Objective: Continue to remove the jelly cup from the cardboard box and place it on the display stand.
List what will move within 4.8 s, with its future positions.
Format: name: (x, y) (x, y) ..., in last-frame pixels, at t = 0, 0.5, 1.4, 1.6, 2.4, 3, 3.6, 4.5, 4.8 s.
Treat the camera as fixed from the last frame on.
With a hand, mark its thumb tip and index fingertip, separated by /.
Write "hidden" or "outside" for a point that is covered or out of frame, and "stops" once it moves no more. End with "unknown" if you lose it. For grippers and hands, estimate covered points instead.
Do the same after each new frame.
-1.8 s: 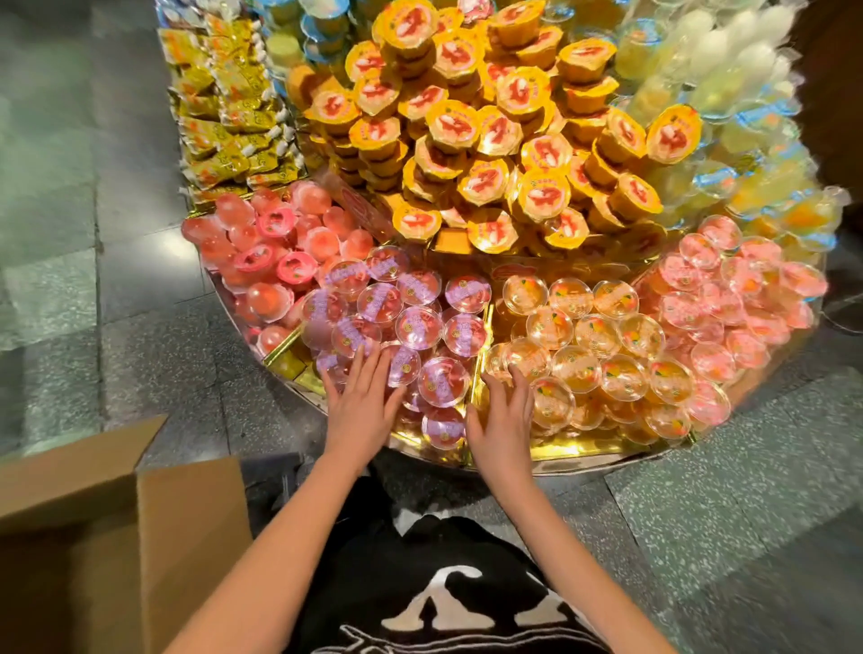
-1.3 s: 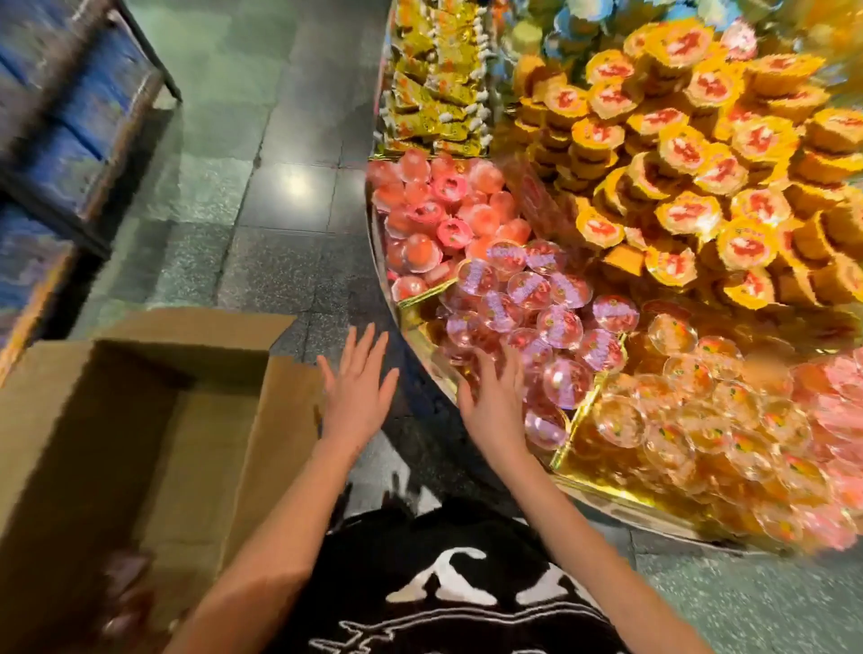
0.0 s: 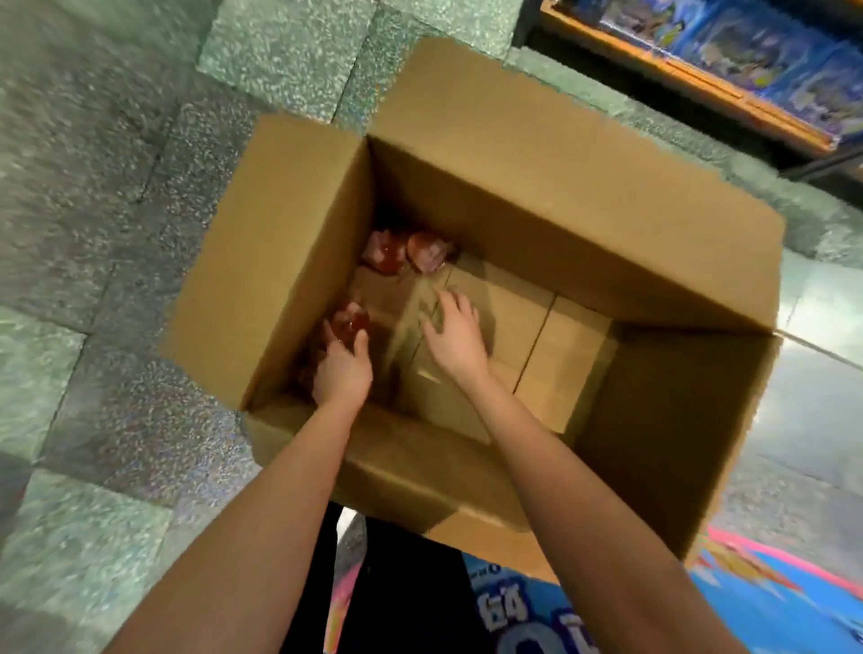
purple-lidded jelly cup: (386, 251) (381, 255) (394, 313) (419, 310) (841, 615) hidden outside outside outside
purple-lidded jelly cup: (349, 321) (351, 317) (359, 315) (380, 315) (675, 440) outside outside outside outside
purple-lidded jelly cup: (316, 367) (316, 367) (373, 368) (391, 365) outside outside outside outside outside
left hand: (360, 329)/(326, 318) (363, 313)/(338, 328) (363, 322)/(343, 312) (386, 315)/(367, 300) (675, 534)/(691, 407) outside outside outside outside
right hand: (422, 311)/(433, 279) (387, 272)/(374, 233) (393, 308)/(395, 297) (418, 297)/(423, 292) outside unknown

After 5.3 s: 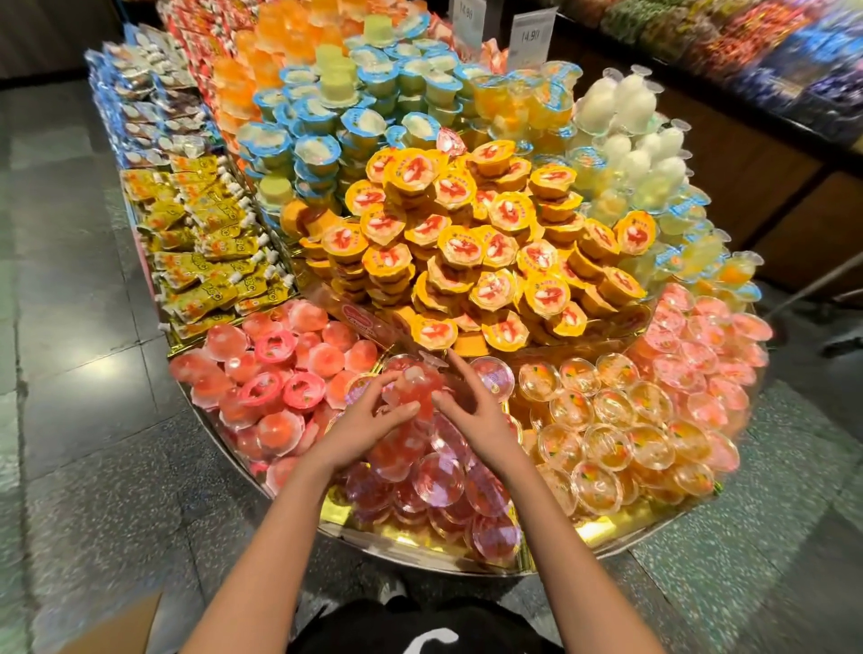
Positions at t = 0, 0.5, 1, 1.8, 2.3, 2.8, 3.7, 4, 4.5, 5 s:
purple-lidded jelly cup: (415, 388) (431, 385) (442, 396) (440, 376) stops
purple-lidded jelly cup: (396, 449) (399, 446) (346, 394) (348, 385) (353, 371) (356, 372) (399, 348) (398, 354) (402, 353) (406, 360)
left hand: (416, 402)/(408, 371) (423, 438)/(415, 386) (368, 401)/(359, 366) (351, 362)/(351, 355) (376, 378)/(350, 353) (379, 377)/(352, 358) (395, 371)/(400, 325) (401, 382)/(398, 331) (404, 384)/(392, 326) (371, 468)/(331, 425)
right hand: (427, 397)/(443, 352) (427, 390)/(457, 347) (422, 407)/(451, 378) (433, 386)/(441, 345) (438, 405)/(445, 365) (429, 398)/(433, 351) (478, 386)/(510, 361) (466, 383)/(498, 359) (459, 382)/(490, 357) (424, 452)/(433, 409)

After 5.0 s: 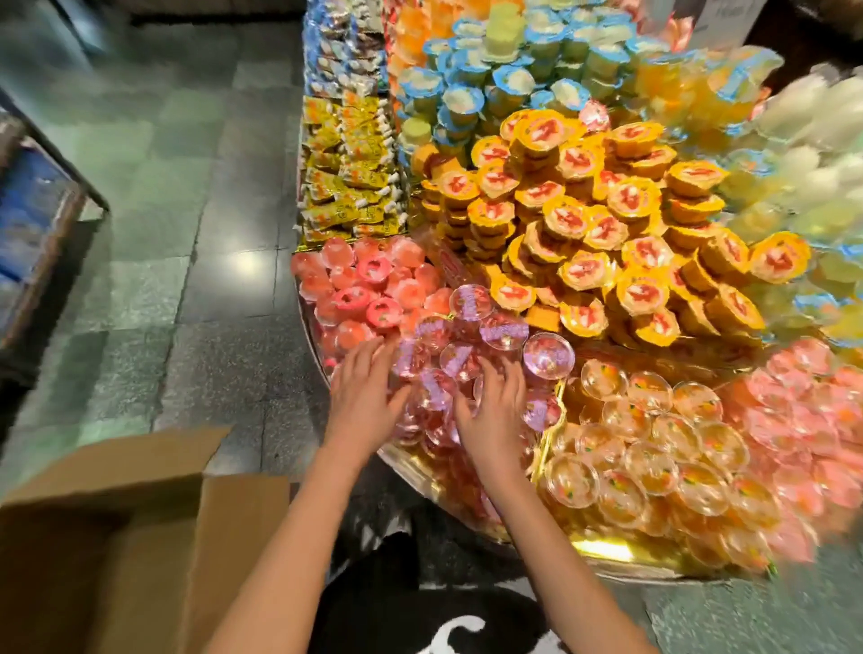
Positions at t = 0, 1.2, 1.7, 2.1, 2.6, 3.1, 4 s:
purple-lidded jelly cup: hidden outside outside outside outside (55, 623) (414, 421)
left hand: (410, 383)/(390, 336) outside outside outside outside (64, 606)/(61, 597) (401, 408)/(403, 394)
right hand: (459, 388)/(481, 356) outside outside outside outside outside/(71, 571) (396, 451)/(420, 387)

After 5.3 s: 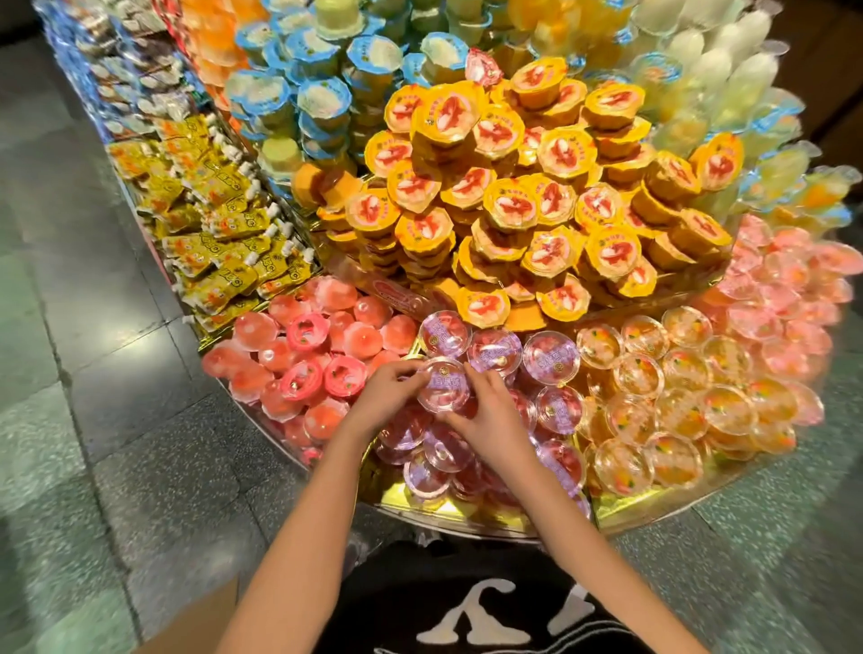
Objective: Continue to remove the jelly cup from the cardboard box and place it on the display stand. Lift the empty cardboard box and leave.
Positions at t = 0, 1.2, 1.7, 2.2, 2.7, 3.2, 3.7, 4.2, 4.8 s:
brown cardboard box: (196, 627) (196, 627) (196, 627) (196, 627) (196, 627) outside outside outside hidden
left hand: (430, 374)/(435, 377) (429, 404)/(403, 374) outside outside outside outside outside unknown
right hand: (437, 409)/(465, 358) (521, 413)/(536, 361) (455, 617)/(436, 542) outside outside outside outside unknown

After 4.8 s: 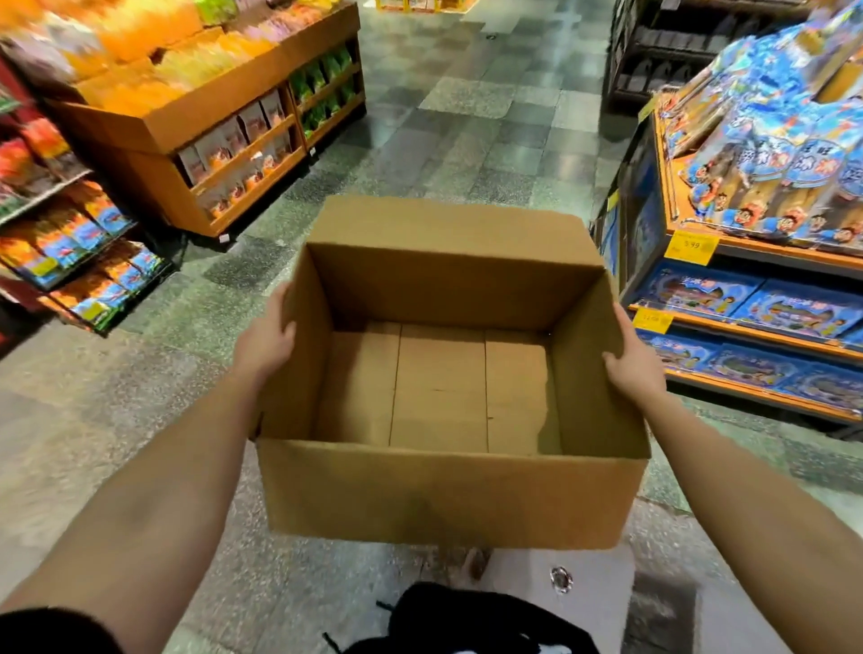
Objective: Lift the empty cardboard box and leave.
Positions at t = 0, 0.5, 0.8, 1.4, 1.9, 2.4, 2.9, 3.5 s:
brown cardboard box: (452, 378) (448, 278) (481, 209) (497, 153) (516, 164) (525, 180) (504, 235) (516, 280)
left hand: (292, 320)/(287, 279) (337, 227)/(338, 197) (397, 159)/(400, 135) (454, 102)/(464, 86) (517, 110)/(534, 101) (539, 136)/(556, 132) (530, 198)/(545, 196) (539, 241)/(551, 238)
right hand: (604, 347)/(617, 297) (571, 275)/(586, 238) (589, 215)/(607, 182) (578, 181)/(603, 160) (551, 211)/(584, 201) (531, 223)/(561, 220) (505, 272)/(529, 274) (522, 316)/(542, 315)

